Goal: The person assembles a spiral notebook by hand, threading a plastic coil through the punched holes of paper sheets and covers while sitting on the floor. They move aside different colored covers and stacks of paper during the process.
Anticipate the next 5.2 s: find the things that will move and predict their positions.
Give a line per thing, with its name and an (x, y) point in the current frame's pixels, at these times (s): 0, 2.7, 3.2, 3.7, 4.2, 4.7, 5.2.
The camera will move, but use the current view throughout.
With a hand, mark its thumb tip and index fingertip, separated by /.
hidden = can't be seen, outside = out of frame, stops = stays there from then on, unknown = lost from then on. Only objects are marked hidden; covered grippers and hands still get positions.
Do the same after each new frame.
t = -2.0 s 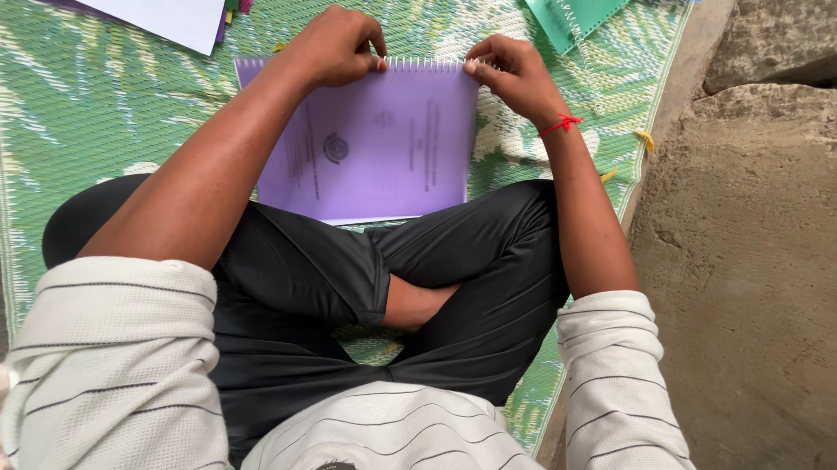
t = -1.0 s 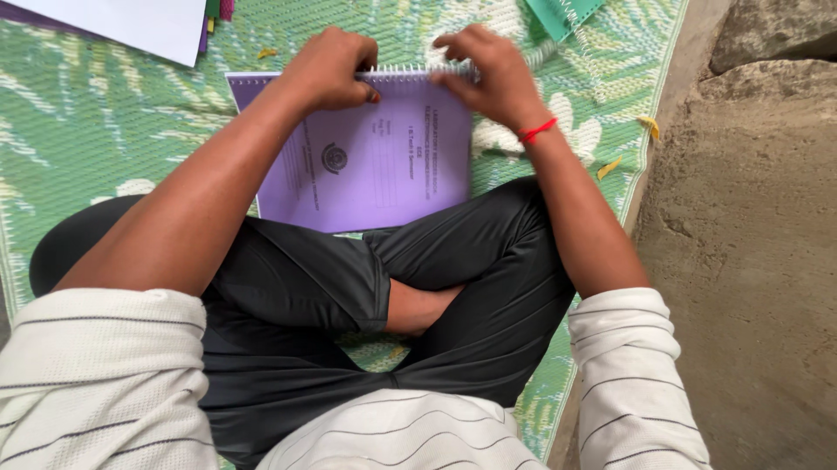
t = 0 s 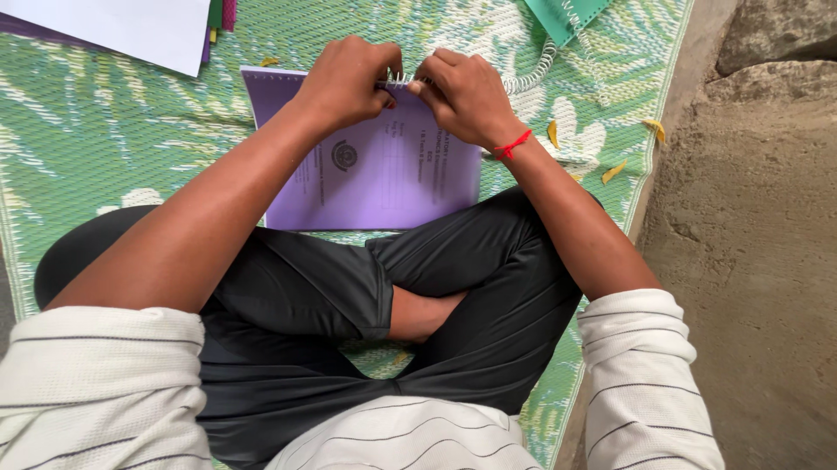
purple-covered notebook: (366, 151) (366, 110) (367, 96) (365, 80) (371, 121) (352, 119) (347, 125)
white plastic spiral coil: (477, 86) (408, 23) (423, 11) (428, 33) (433, 51) (424, 40) (418, 38)
left hand: (391, 99)/(393, 70) (376, 171)/(419, 108) (379, 170)/(421, 109) (388, 172)/(419, 92) (418, 111)/(419, 63) (406, 55)/(396, 33) (406, 49)/(397, 32)
right hand: (412, 87)/(425, 80) (358, 74)/(362, 18) (387, 68)/(384, 8) unknown

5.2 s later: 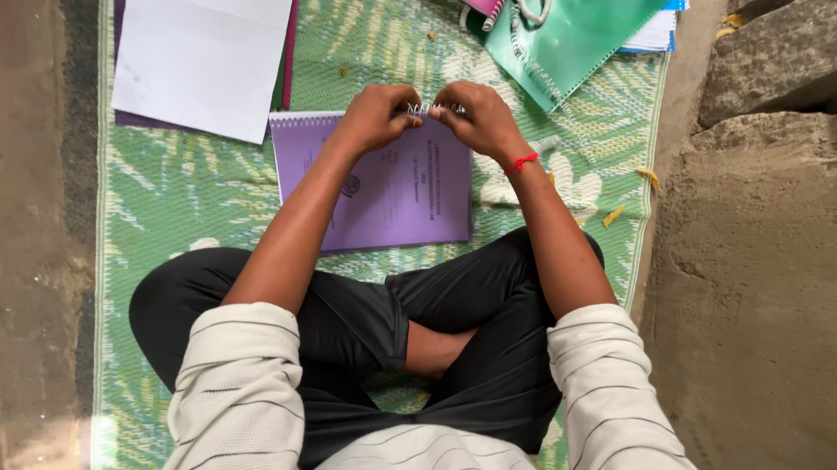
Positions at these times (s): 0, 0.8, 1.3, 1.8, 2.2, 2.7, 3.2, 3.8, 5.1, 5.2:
white plastic spiral coil: (429, 111) (436, 100) (440, 98) (439, 99) (439, 97) (441, 104) stops
left hand: (420, 120)/(413, 108) (411, 131)/(406, 99) (412, 127)/(404, 95) (407, 126)/(402, 93) (406, 126)/(401, 93) (408, 130)/(405, 87) (410, 126)/(406, 101) (410, 112)/(404, 111) (426, 120)/(413, 114) (424, 122)/(412, 116)
right hand: (432, 115)/(441, 104) (471, 97)/(471, 101) (464, 108)/(473, 92) (466, 99)/(473, 99) (465, 98)/(473, 97) (460, 122)/(463, 99) (465, 113)/(473, 99) (463, 105)/(471, 104) stops

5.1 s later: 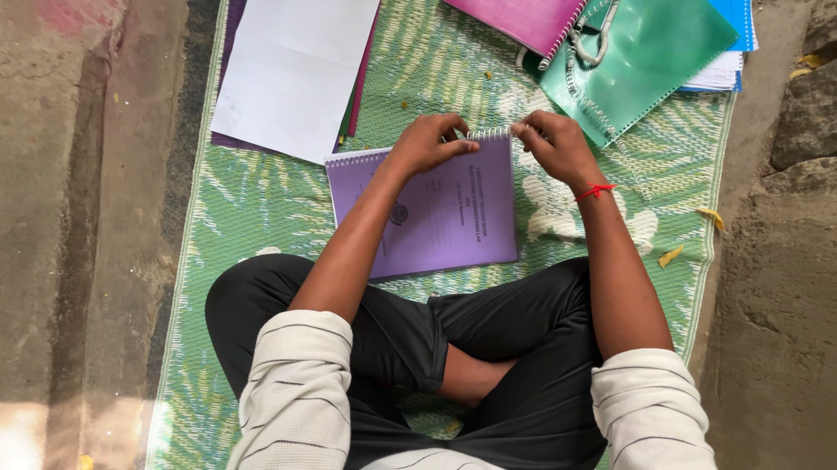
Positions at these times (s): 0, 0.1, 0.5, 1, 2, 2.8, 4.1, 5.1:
white plastic spiral coil: (492, 132) (491, 131) (495, 134) (488, 133) (492, 127) (497, 133) (488, 130) (513, 124)
left hand: (475, 144)/(461, 139) (473, 146)/(461, 140) (463, 161)/(462, 132) (462, 161)/(460, 133) (457, 155)/(456, 127) (461, 158)/(455, 133) (453, 156)/(453, 126) (454, 149)/(436, 136)
right hand: (512, 130)/(517, 130) (511, 129)/(518, 132) (504, 147)/(512, 127) (502, 135)/(514, 129) (503, 139)/(508, 118) (509, 143)/(522, 97) (503, 130)/(496, 118) (504, 127)/(515, 123)

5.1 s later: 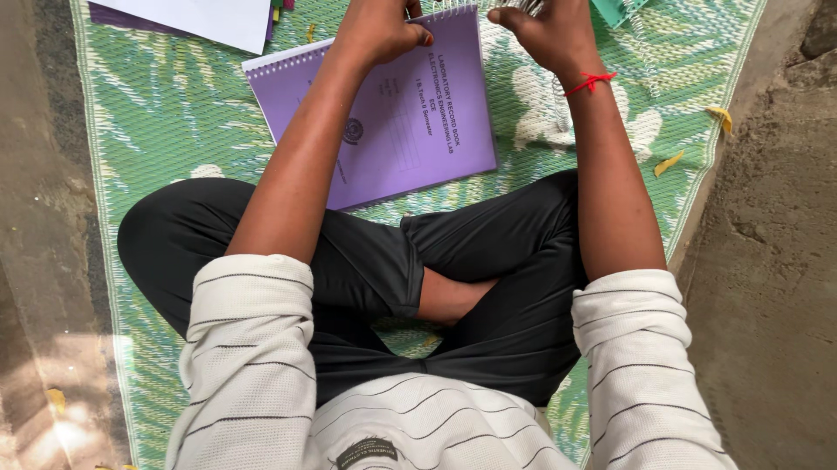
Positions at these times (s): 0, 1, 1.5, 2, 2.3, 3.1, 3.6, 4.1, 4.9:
white plastic spiral coil: (504, 5) (506, 5) (481, 13) (473, 7) (483, 8) (473, 17) (491, 18) stops
left hand: (431, 41)/(409, 23) (429, 49)/(423, 12) (432, 51)/(432, 4) (436, 22)/(435, 9) (443, 30)/(429, 25) (449, 36)/(429, 21) (447, 34)/(429, 17) (446, 32)/(432, 17) (445, 27)/(427, 22)
right hand: (494, 8)/(507, 3) (483, 26)/outside outside/(508, 24) (491, 9)/(505, 10) (489, 14)/(499, 6) (482, 16)/(490, 14) (486, 19)/(493, 26) (482, 18)/(486, 22) (479, 19)/(493, 19)

